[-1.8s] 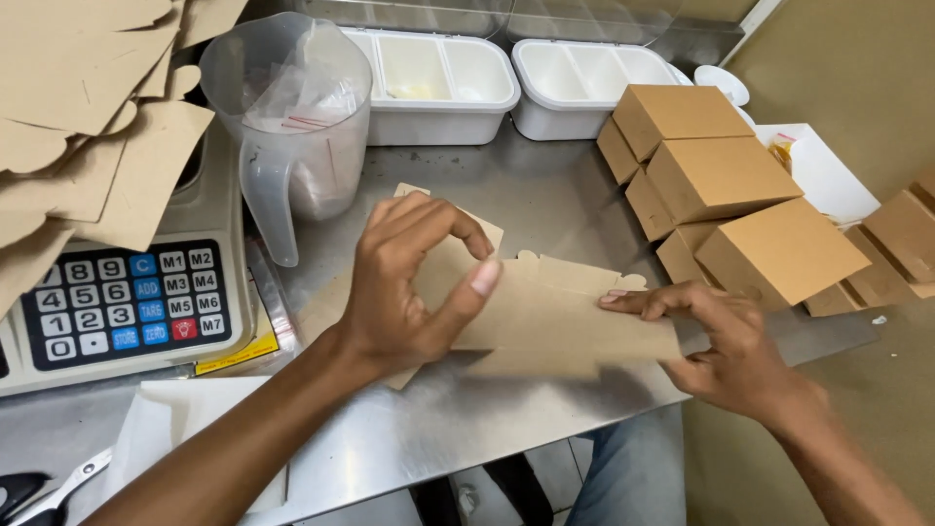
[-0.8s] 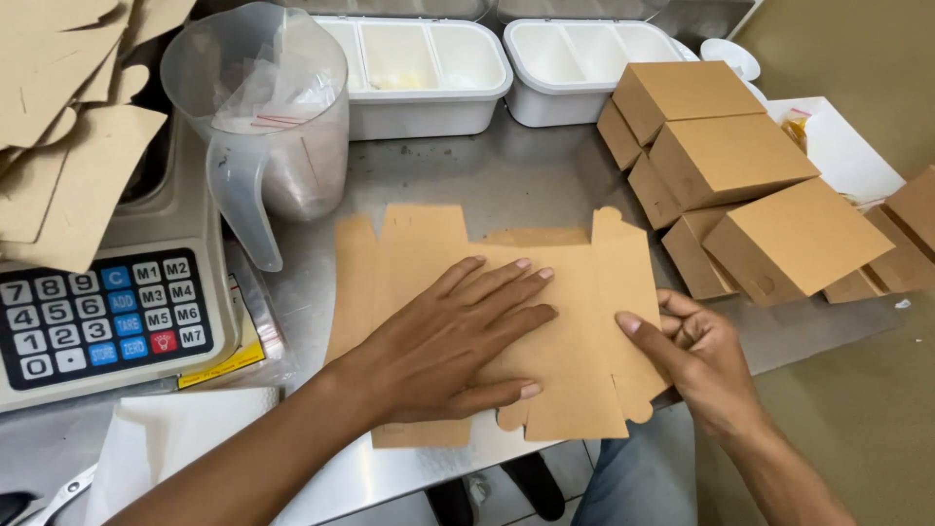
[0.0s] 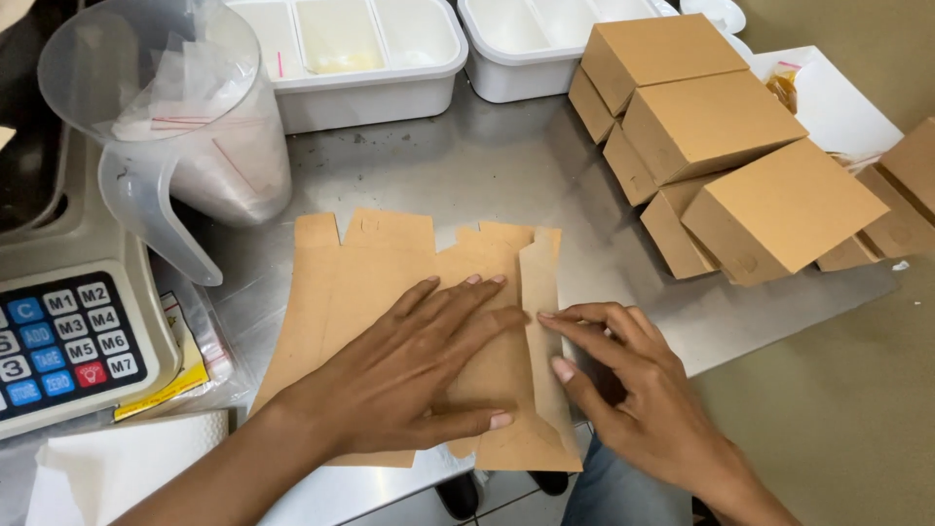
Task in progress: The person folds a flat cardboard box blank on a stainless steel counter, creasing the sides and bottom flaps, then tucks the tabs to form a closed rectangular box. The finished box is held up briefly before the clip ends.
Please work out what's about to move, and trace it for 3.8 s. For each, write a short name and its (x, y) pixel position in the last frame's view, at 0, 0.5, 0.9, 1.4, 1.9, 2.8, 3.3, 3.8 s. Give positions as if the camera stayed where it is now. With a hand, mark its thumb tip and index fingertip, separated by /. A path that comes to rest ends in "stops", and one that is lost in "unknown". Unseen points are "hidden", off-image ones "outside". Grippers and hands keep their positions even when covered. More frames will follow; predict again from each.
left hand: (510, 421)/(529, 318) (502, 426)/(524, 339) stops
right hand: (559, 367)/(539, 317) (552, 382)/(550, 297) (554, 322)/(561, 240) (552, 281)/(559, 211) (552, 271)/(560, 214) (559, 370)/(562, 291) (560, 320)/(566, 251) (557, 292)/(565, 229)

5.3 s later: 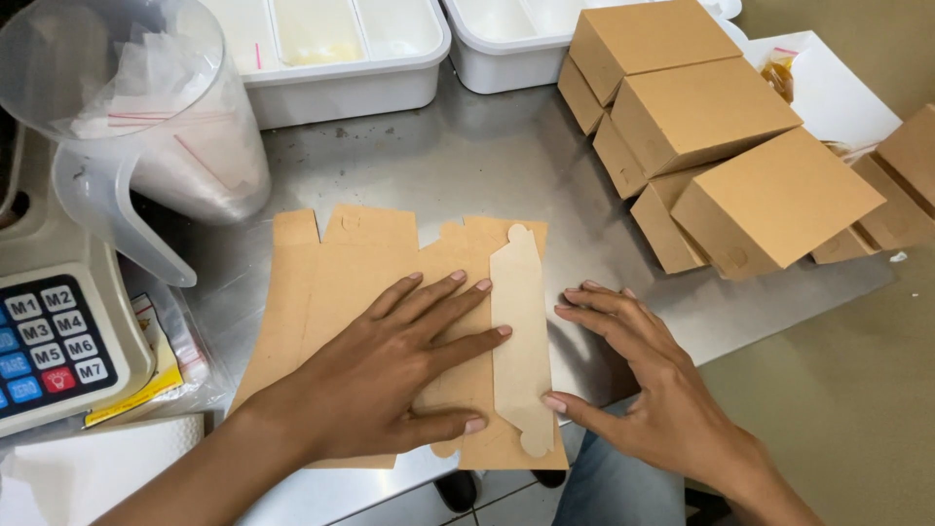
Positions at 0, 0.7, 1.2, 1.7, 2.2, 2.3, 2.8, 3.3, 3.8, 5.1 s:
flat cardboard box blank: (408, 339) (408, 336) (408, 337) (410, 336) (410, 338) (410, 340) (409, 342) (408, 341) (408, 340) (571, 261)
left hand: (485, 425)/(508, 335) (484, 422)/(508, 335) (472, 371)/(469, 345) (435, 349)/(433, 350) (443, 356)/(443, 341) (436, 349)/(425, 352) (489, 398)/(486, 351) (484, 420)/(497, 353) (482, 417)/(495, 354) (81, 240)/(359, 230)
right hand: (549, 402)/(555, 311) (546, 326)/(553, 256) (542, 285)/(551, 224) (539, 272)/(532, 232) (541, 272)/(533, 235) (542, 275)/(532, 234) (534, 398)/(528, 279) (541, 367)/(533, 286) (542, 310)/(537, 241) (765, 265)/(800, 309)

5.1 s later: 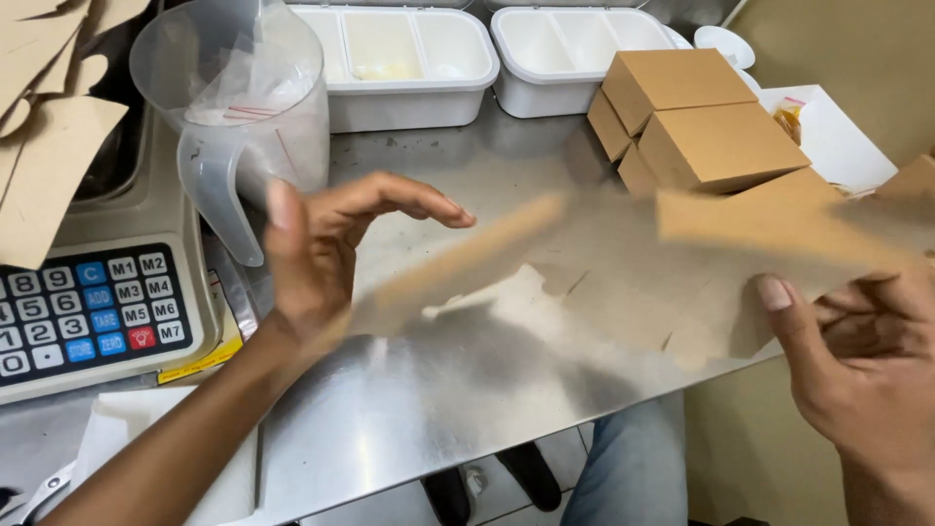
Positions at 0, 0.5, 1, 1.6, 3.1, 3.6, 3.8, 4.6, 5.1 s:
flat cardboard box blank: (599, 270) (511, 261) (512, 264) (473, 301) (473, 270) stops
left hand: (275, 195)/(446, 217) (360, 187)/(443, 140) (447, 238)/(443, 166) (496, 380)/(509, 316) (508, 438)/(545, 379) (505, 434)/(543, 376) (505, 427)/(541, 373) stops
right hand: (776, 282)/(805, 321) (607, 319)/(621, 281) (610, 331)/(666, 250) (580, 392)/(636, 373) (568, 389)/(575, 312) (557, 361)/(564, 277) (552, 348)/(559, 266) (560, 382)/(555, 278) (557, 374)/(563, 263)

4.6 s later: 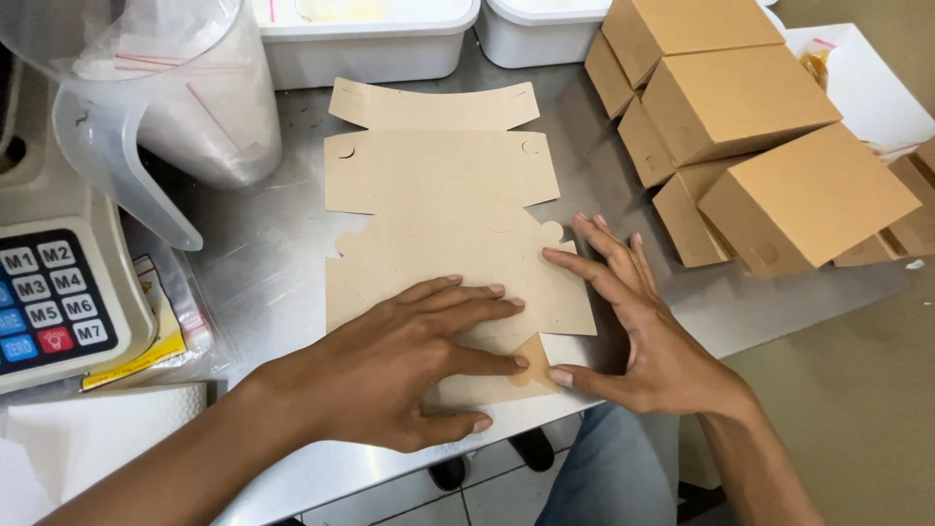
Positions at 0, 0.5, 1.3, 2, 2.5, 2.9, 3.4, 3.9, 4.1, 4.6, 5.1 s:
right hand: (547, 374)/(542, 258) (544, 365)/(552, 240) (538, 339)/(552, 237) (551, 353)/(554, 239) (549, 382)/(546, 248) (545, 379)/(545, 246) (542, 354)/(549, 240) (536, 323)/(551, 235) (537, 322)/(551, 235) (549, 346)/(554, 238) (544, 374)/(552, 240)

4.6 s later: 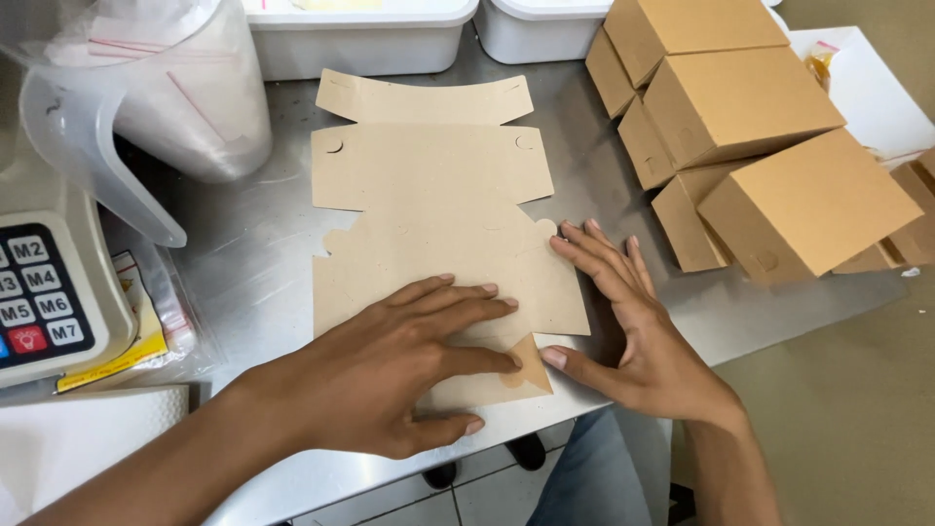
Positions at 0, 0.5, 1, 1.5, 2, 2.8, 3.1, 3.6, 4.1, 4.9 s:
right hand: (544, 352)/(551, 242) (538, 380)/(549, 244) (534, 363)/(551, 234) (530, 340)/(552, 232) (529, 329)/(555, 228) (537, 374)/(546, 244) (533, 360)/(548, 240) (531, 346)/(547, 236) (529, 338)/(551, 232) (530, 331)/(540, 243)

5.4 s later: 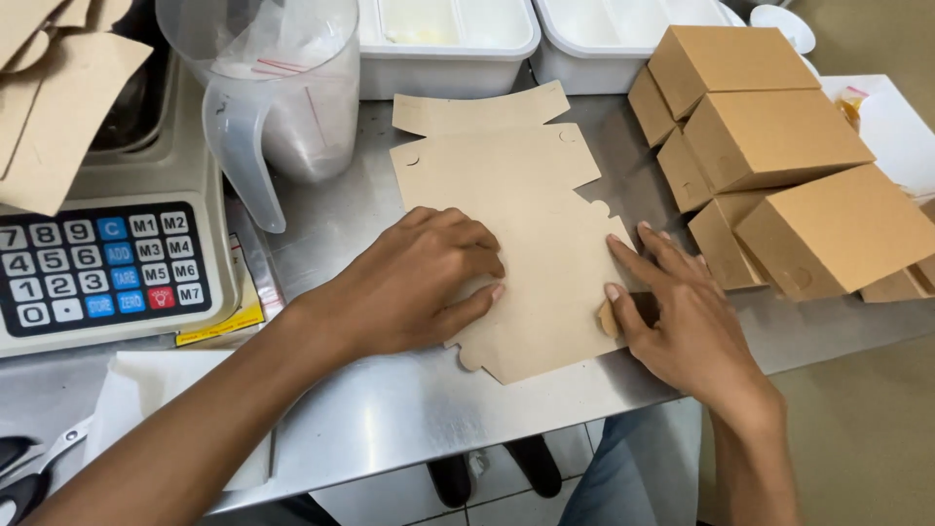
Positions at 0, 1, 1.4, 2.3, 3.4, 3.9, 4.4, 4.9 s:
flat cardboard box blank: (504, 234) (524, 240) (520, 243) (505, 235) (510, 238) stops
left hand: (497, 294)/(493, 286) (528, 366)/(522, 311) (530, 370)/(514, 307) (514, 365)/(515, 307) (530, 391)/(520, 312) (529, 399)/(522, 311) (526, 398)/(522, 313) (533, 388)/(522, 311)
right hand: (613, 293)/(611, 240) (629, 309)/(621, 274) (553, 377)/(542, 359) (537, 361)/(522, 361) (541, 361)/(527, 359) (542, 362)/(529, 357) stops

